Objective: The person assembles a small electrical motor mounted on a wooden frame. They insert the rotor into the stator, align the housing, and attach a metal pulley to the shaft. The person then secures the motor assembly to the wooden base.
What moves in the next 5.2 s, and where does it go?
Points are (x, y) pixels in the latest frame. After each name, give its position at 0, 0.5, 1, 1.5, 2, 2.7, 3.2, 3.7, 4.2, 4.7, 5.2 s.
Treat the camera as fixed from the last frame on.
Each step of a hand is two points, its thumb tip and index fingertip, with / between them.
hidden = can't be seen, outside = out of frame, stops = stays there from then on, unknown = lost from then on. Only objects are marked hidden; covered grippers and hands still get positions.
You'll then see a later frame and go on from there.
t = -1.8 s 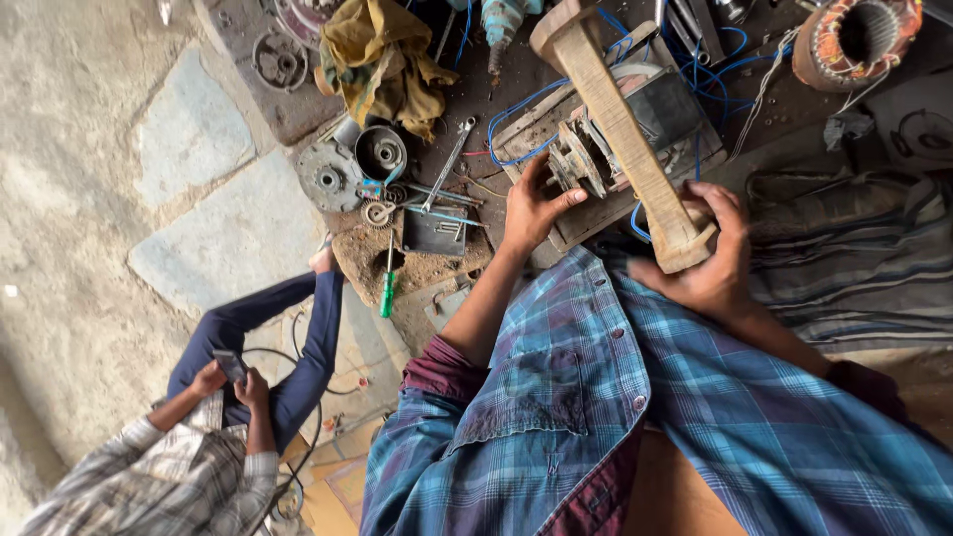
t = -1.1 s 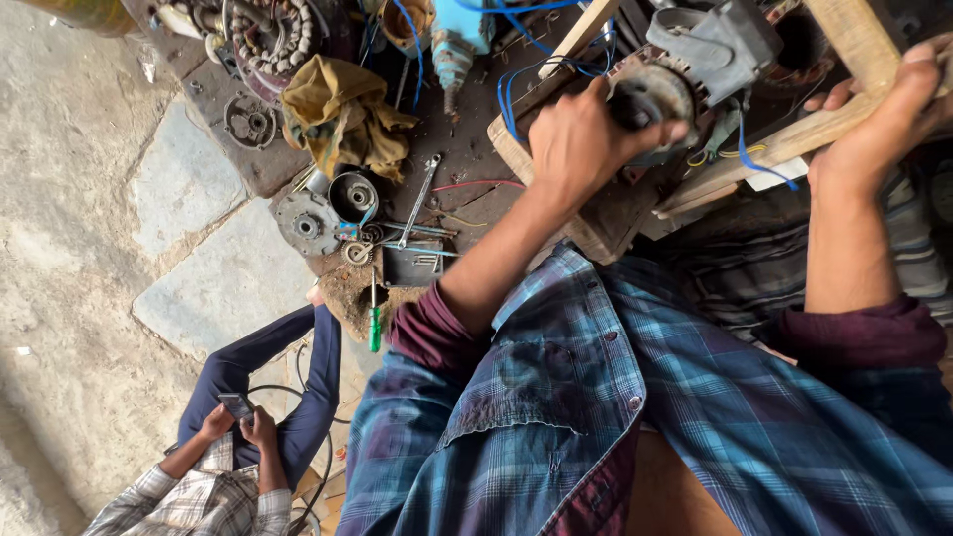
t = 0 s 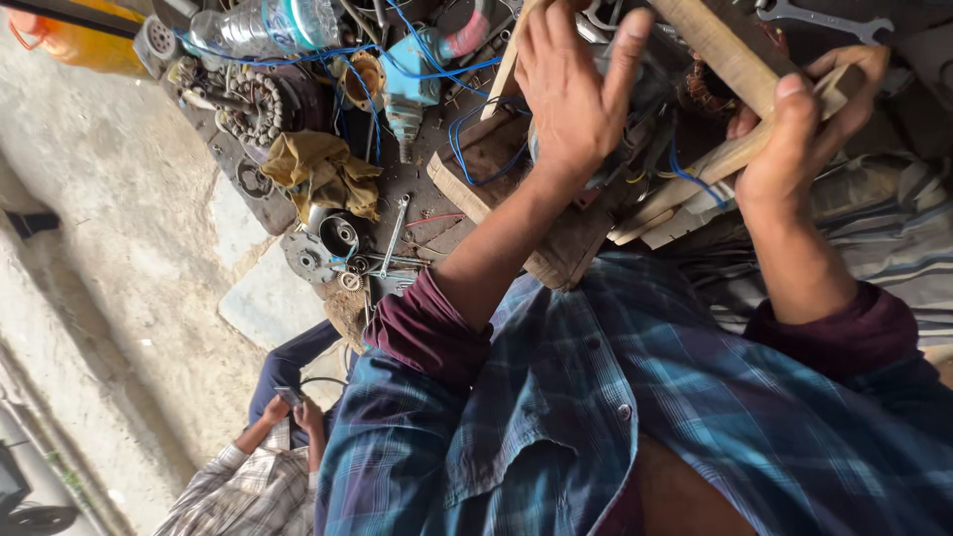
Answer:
electric motor mounted on a wooden frame: (633, 119) (623, 136) (499, 258) (457, 302) (460, 280) (496, 274) (493, 260) (489, 270) (478, 260) (474, 289) (539, 257)
left hand: (649, 25)/outside (655, 63)/(591, 48) (469, 292)/(427, 235) (395, 309)/(400, 269) (454, 292)/(434, 267) (454, 301)/(458, 299) (442, 275)/(451, 272) (439, 277)/(450, 269) (451, 288)/(427, 273) (455, 299)/(437, 295) (550, 274)/(494, 275)
right hand: (796, 86)/(814, 81) (741, 140)/(773, 123) (580, 298)/(629, 271) (476, 416)/(496, 385) (493, 433)/(508, 370) (542, 276)/(553, 265) (543, 257)/(546, 242) (535, 264)/(544, 255) (500, 347)/(496, 315) (514, 267)/(503, 252) (611, 274)/(574, 236)

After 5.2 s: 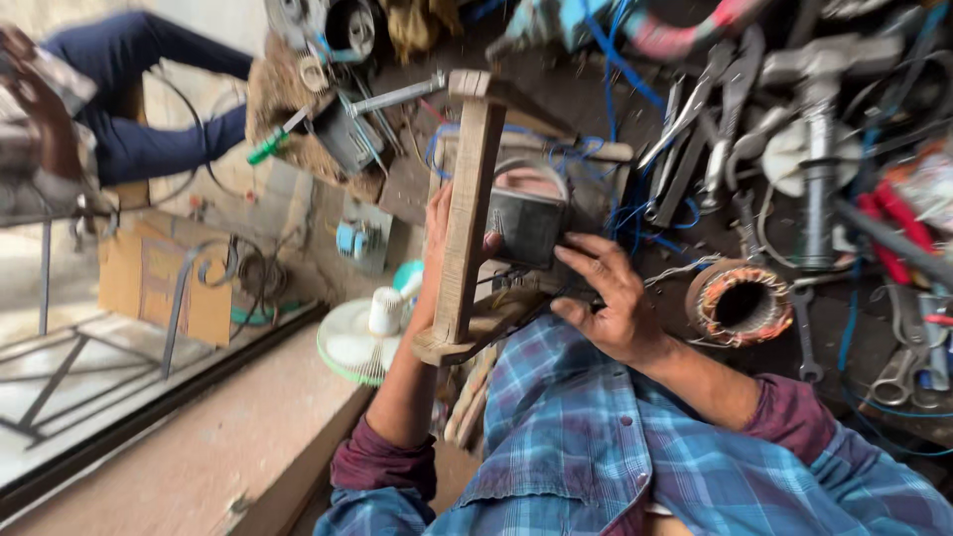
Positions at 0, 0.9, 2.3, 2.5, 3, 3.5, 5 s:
electric motor mounted on a wooden frame: (518, 223) (532, 194) (492, 190) (491, 189) (493, 188) (497, 200) (502, 228)
left hand: (499, 238)/(458, 183) (472, 194)/(448, 151) (470, 211)/(473, 189) (480, 217)/(476, 195) (486, 221)/(481, 192) (491, 225)/(488, 193) (457, 180)/(454, 185)
right hand: (558, 306)/(569, 249) (578, 246)/(589, 197) (558, 185)/(566, 177) (546, 210)/(559, 197) (552, 211)/(559, 192) (580, 162)/(584, 162) (561, 247)/(567, 221)

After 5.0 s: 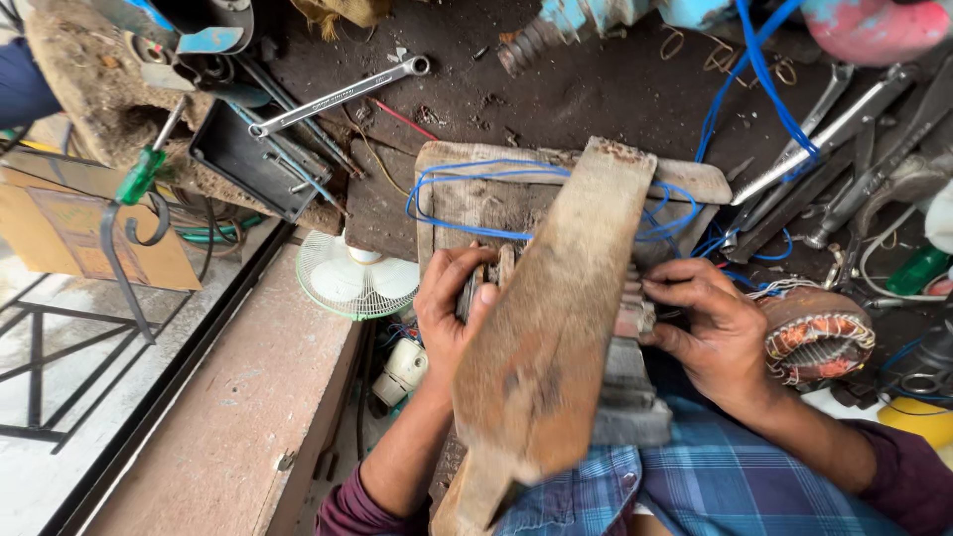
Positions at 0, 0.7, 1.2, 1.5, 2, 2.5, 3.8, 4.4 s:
electric motor mounted on a wooden frame: (563, 328) (530, 284) (520, 282) (524, 266) (537, 265) (544, 320) (619, 261) (426, 363)
left hand: (496, 286)/(487, 256) (471, 267)/(466, 248) (478, 272)/(474, 257) (475, 266)/(470, 256) (451, 312)/(423, 255) (431, 338)/(375, 191) (344, 364)/(401, 111) (347, 210)/(373, 66)
right hand: (641, 334)/(650, 292) (622, 368)/(632, 306) (618, 362)/(618, 328) (593, 389)/(584, 348) (535, 377)/(551, 346) (571, 450)/(593, 387) (822, 441)/(850, 368) outside

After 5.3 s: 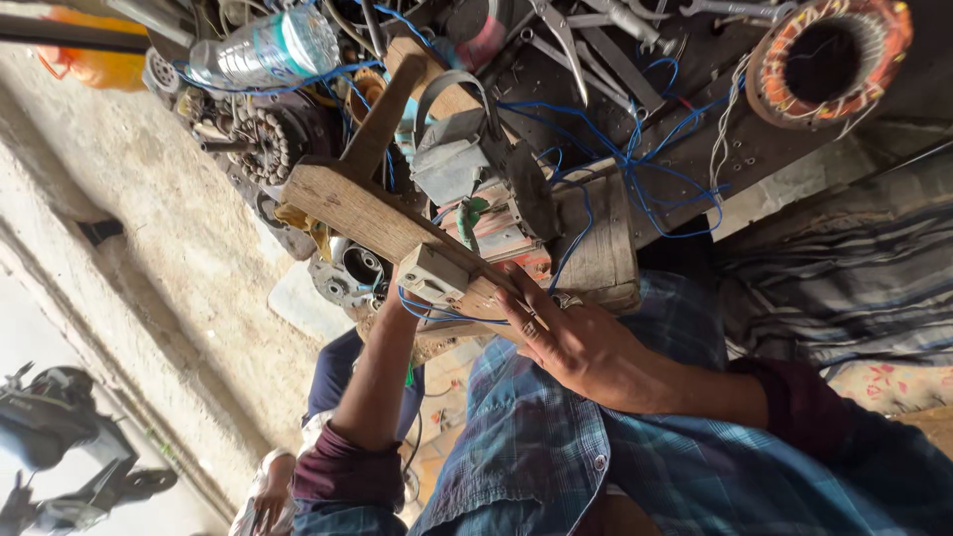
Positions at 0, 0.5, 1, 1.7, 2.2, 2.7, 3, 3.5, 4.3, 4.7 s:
electric motor mounted on a wooden frame: (474, 201) (482, 184) (491, 183) (461, 268) (450, 269) (458, 269) (456, 271) (476, 271) (479, 276) (452, 273)
left hand: (429, 257)/(439, 243) (438, 216)/(444, 201) (459, 226)/(456, 203) (428, 279)/(425, 237) (425, 292)/(423, 224) (435, 296)/(422, 221) (422, 308)/(425, 224) (448, 325)/(416, 242) (456, 327)/(412, 245) (450, 323)/(409, 255)
right hand: (524, 348)/(504, 291) (547, 313)/(513, 265) (541, 323)/(535, 267) (492, 370)/(527, 325) (473, 337)/(518, 267) (479, 332)/(539, 261) (495, 339)/(547, 275) (546, 362)/(620, 302) (534, 359)/(600, 297) (502, 380)/(508, 331)

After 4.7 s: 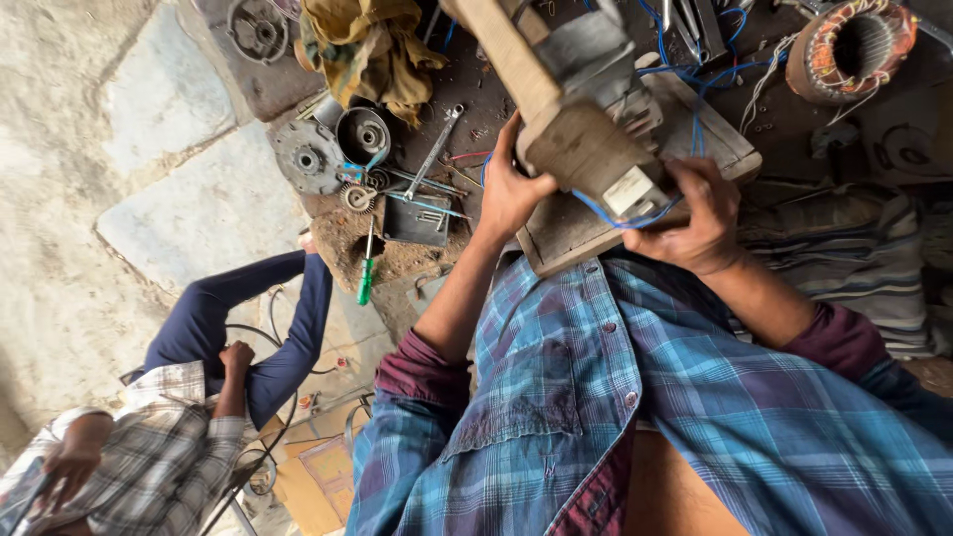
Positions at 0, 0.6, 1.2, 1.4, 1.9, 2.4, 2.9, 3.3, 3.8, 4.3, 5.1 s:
electric motor mounted on a wooden frame: (603, 112) (645, 119) (642, 117) (630, 117) (643, 88) (662, 97) (646, 111) (649, 107) (650, 121) (656, 110) (666, 109)
flat dark metal bar: (709, 27) (709, 27) (709, 27) (709, 27) outside (821, 36) (745, 205) (709, 217) (746, 192) (736, 197) (720, 204)
left hand: (567, 173)/(522, 104) (613, 189)/(570, 88) (608, 182)/(563, 114) (589, 155)/(559, 118) (610, 115)/(559, 100) (700, 153)/(593, 73) (662, 168)/(595, 103) (657, 173)/(590, 106) (657, 176)/(593, 109) (666, 179)/(596, 111) (668, 187)/(601, 116)
right hand: (620, 230)/(669, 164) (632, 229)/(685, 199) (712, 225)/(710, 190) (770, 83)/(770, 78) (709, 22)/outside (832, 68)/(823, 71) (747, 219)/(763, 204) (744, 208)/(753, 189) (764, 208)/(771, 185) (766, 193)/(775, 189) (752, 204)/(769, 199)

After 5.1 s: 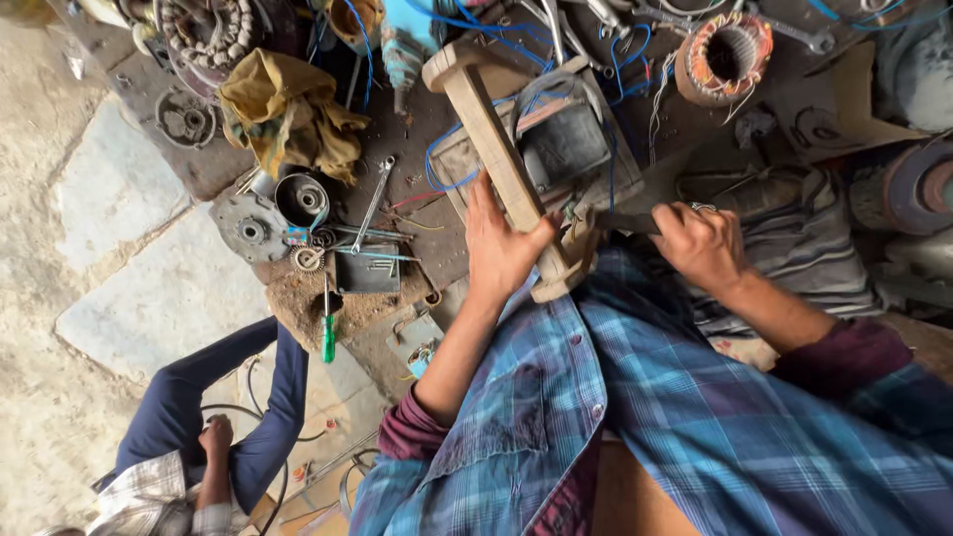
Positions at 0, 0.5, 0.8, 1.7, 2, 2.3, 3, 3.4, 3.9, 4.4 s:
electric motor mounted on a wooden frame: (543, 152) (538, 157) (541, 156) (538, 154) (539, 159) (540, 162) (560, 148) (535, 193) (535, 188) (537, 163)
flat dark metal bar: (633, 222) (640, 194) (629, 196) (647, 181) (644, 179) (643, 190) (628, 30) stops
round metal pulley disc: hidden hidden hidden hidden (623, 114) (623, 114) (623, 114) (620, 121) (624, 108) (640, 72)
left hand: (555, 221)/(484, 168) (554, 221)/(488, 171) (554, 222)/(488, 171) (554, 219)/(491, 170) (554, 223)/(492, 171) (556, 224)/(492, 172) (529, 214)/(487, 181) (439, 184)/(448, 161) (473, 157)/(475, 158) (494, 187)/(484, 181)
right hand: (655, 219)/(667, 212) (664, 222)/(676, 215) (655, 233)/(666, 221) (662, 216)/(676, 209) (661, 218)/(674, 212) (656, 216)/(673, 213) (642, 61)/(649, 47) (616, 126)/(620, 122) (610, 124)/(618, 116) (591, 110)/(592, 111)

